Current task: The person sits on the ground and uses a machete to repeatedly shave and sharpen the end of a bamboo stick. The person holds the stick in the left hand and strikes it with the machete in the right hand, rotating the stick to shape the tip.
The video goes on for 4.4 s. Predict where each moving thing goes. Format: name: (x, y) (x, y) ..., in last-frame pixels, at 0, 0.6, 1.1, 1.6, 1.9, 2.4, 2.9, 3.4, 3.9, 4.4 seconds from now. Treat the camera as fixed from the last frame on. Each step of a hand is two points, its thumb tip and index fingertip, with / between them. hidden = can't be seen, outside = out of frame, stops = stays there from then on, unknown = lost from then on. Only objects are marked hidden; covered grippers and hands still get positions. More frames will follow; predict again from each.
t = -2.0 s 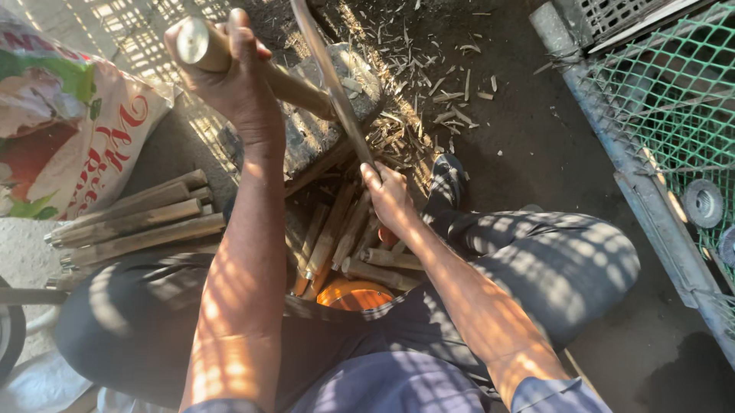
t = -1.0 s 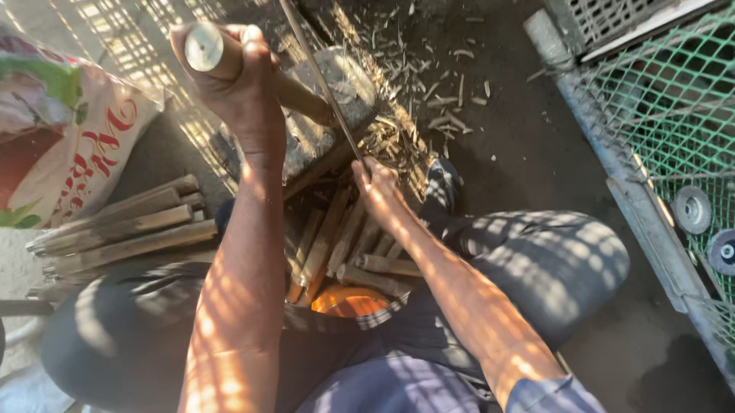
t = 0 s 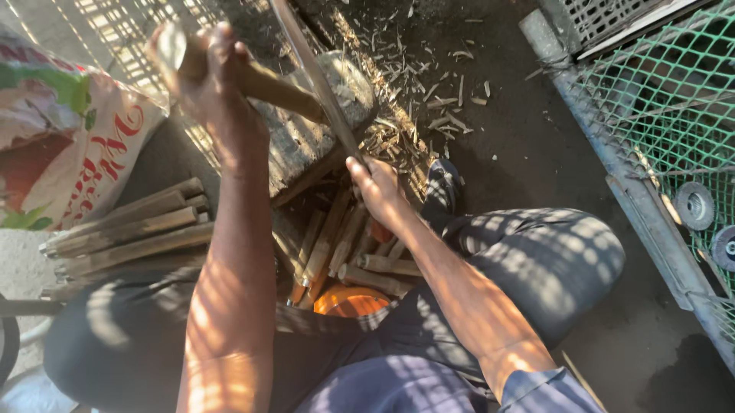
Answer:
bamboo stick with metal ferrule: (248, 79) (245, 81) (257, 83) (262, 83) (256, 79) (259, 86) (267, 86) stops
machete with orange handle: (331, 106) (330, 107) (327, 108) (342, 95) (340, 103) (368, 100) (374, 95) (378, 94) (348, 100) (334, 108)
left hand: (241, 41)/(202, 28) (240, 41)/(223, 40) (254, 41)/(236, 40) (264, 49)/(244, 41) (263, 43)/(227, 27) (251, 41)/(213, 34) (261, 43)/(218, 21) (261, 48)/(225, 31) (255, 41)/(218, 30) (264, 46)/(234, 33)
right hand: (353, 158)/(357, 176) (351, 159)/(358, 178) (348, 156)/(352, 162) (361, 156)/(361, 165) (351, 159)/(361, 168) (367, 157)/(365, 167) (366, 150)/(368, 164) (369, 156)/(366, 170) (362, 153)/(362, 169) (364, 157)/(367, 159)

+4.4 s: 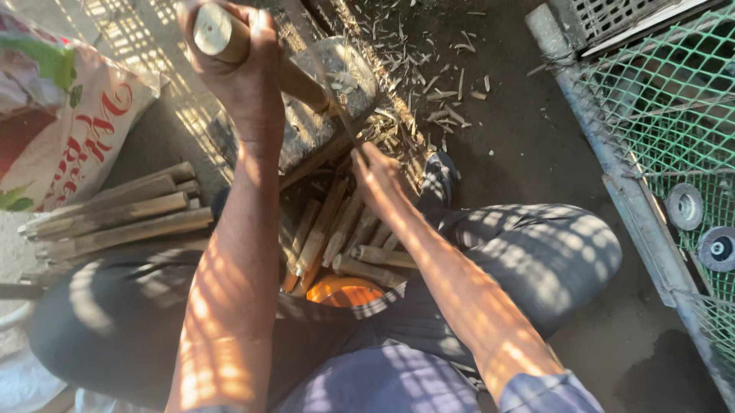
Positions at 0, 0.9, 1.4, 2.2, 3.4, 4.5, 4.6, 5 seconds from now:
machete with orange handle: (333, 96) (334, 96) (398, 92) (343, 98) (376, 83) (350, 92) (372, 82) (335, 99)
left hand: (264, 27)/(233, 11) (274, 44)/(228, 28) (267, 26)/(236, 17) (270, 31)/(233, 11) (259, 20)/(227, 13) (268, 21)/(205, 0) (268, 15)/outside (253, 22)/outside
right hand: (362, 148)/(365, 150) (336, 161)/(338, 166) (373, 147)/(369, 154) (362, 142)/(360, 156) (379, 138)/(367, 145) (363, 142)/(360, 159) (368, 138)/(365, 155) (350, 152)/(357, 163)

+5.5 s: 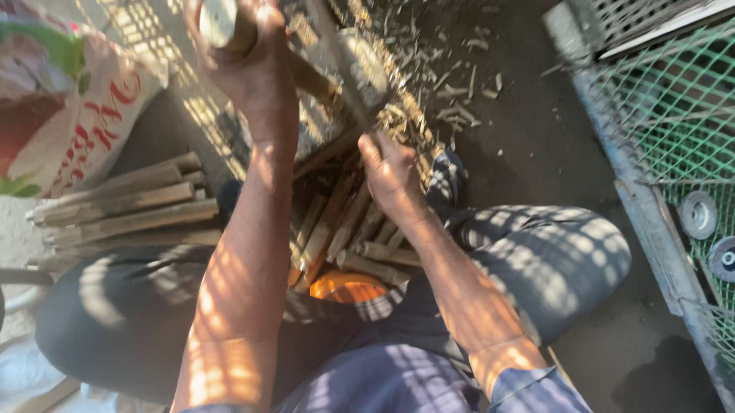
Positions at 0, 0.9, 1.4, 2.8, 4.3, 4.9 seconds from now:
bamboo stick with metal ferrule: (276, 60) (278, 66) (288, 60) (281, 56) (282, 66) (295, 63)
machete with orange handle: (348, 85) (391, 80) (348, 88) (376, 80) (343, 87) (346, 79)
left hand: (272, 18)/outside (266, 25)/outside (288, 30)/outside (287, 21)/outside (285, 22)/(240, 3) (301, 20)/(263, 4)
right hand: (362, 144)/(363, 149) (386, 138)/(377, 149) (365, 147)/(364, 161) (372, 142)/(372, 155) (362, 140)/(362, 148) (366, 140)/(366, 156)

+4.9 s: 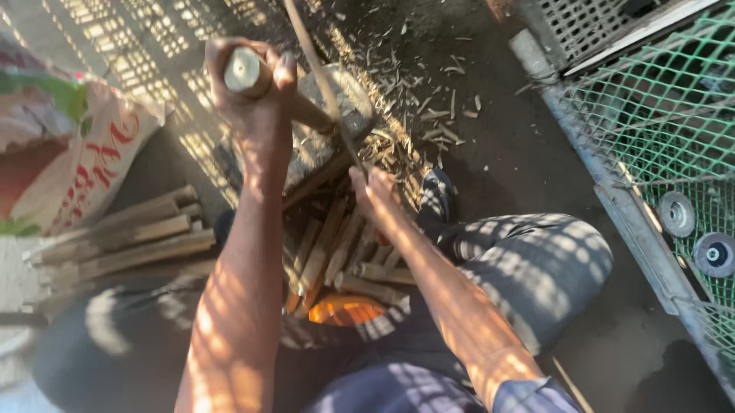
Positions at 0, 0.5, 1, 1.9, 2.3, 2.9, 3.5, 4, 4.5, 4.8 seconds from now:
bamboo stick with metal ferrule: (285, 98) (279, 95) (275, 99) (273, 101) (275, 98) (283, 98) (257, 101) (269, 98) (278, 98) (282, 101)
machete with orange handle: (333, 110) (395, 108) (369, 107) (380, 105) (377, 104) (360, 110) (355, 106) (345, 111) (352, 115) (336, 119)
left hand: (289, 60)/(253, 48) (287, 63)/(242, 44) (277, 61)/(231, 42) (267, 61)/(243, 57) (270, 57)/(245, 52) (278, 59)/(256, 60) (248, 68)/(225, 66) (277, 73)/(238, 58) (287, 69)/(248, 55) (291, 70)/(252, 56)

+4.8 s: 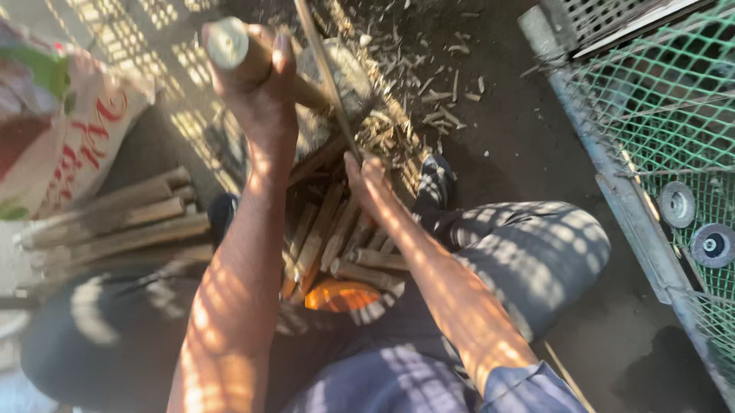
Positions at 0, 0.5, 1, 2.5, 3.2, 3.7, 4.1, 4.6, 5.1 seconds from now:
bamboo stick with metal ferrule: (276, 77) (276, 77) (281, 77) (276, 79) (265, 77) (251, 49) (299, 91) (310, 48) (300, 73)
machete with orange handle: (334, 98) (329, 94) (332, 95) (332, 96) (326, 90) (363, 78) (347, 85) (382, 53) (385, 52)
left hand: (286, 43)/(244, 27) (287, 43)/(255, 29) (297, 49)/(269, 37) (288, 46)/(249, 30) (268, 38)/(218, 29) (249, 41)/(201, 13) (284, 114)/(269, 86) (316, 96)/(294, 54) (314, 88)/(320, 69)
right hand: (348, 155)/(352, 166) (352, 148)/(354, 151) (350, 147)/(349, 161) (346, 151)/(357, 152) (336, 142)/(345, 139) (351, 122)/(355, 144) (341, 132)/(346, 150) (358, 124)/(353, 138) (373, 129)/(355, 137)

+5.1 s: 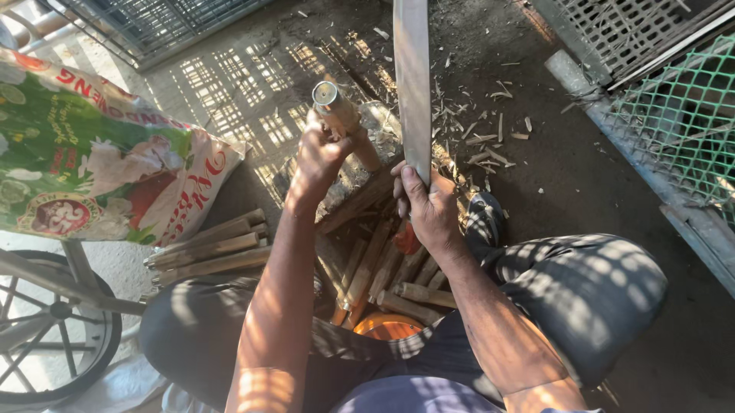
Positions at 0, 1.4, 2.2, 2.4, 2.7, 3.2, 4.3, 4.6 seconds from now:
bamboo stick with metal ferrule: (348, 128) (352, 155) (357, 157) (349, 144) (342, 150) (338, 146) (338, 141) (348, 147)
machete with orange handle: (415, 106) (355, 123) (366, 134) (354, 116) (360, 126) (354, 129) (384, 127) (365, 128)
left hand: (360, 139)/(363, 124) (361, 171)/(344, 128) (359, 155)/(343, 122) (352, 155)/(335, 118) (344, 158)/(329, 123) (340, 155)/(328, 123) (330, 153)/(310, 114) (352, 169)/(328, 123)
right hand: (406, 169)/(393, 177) (379, 186)/(380, 168) (386, 180)/(392, 172) (383, 185)/(389, 177) (379, 188)/(382, 173) (381, 195)/(391, 169) (391, 184)/(403, 164) (382, 189)/(387, 181)

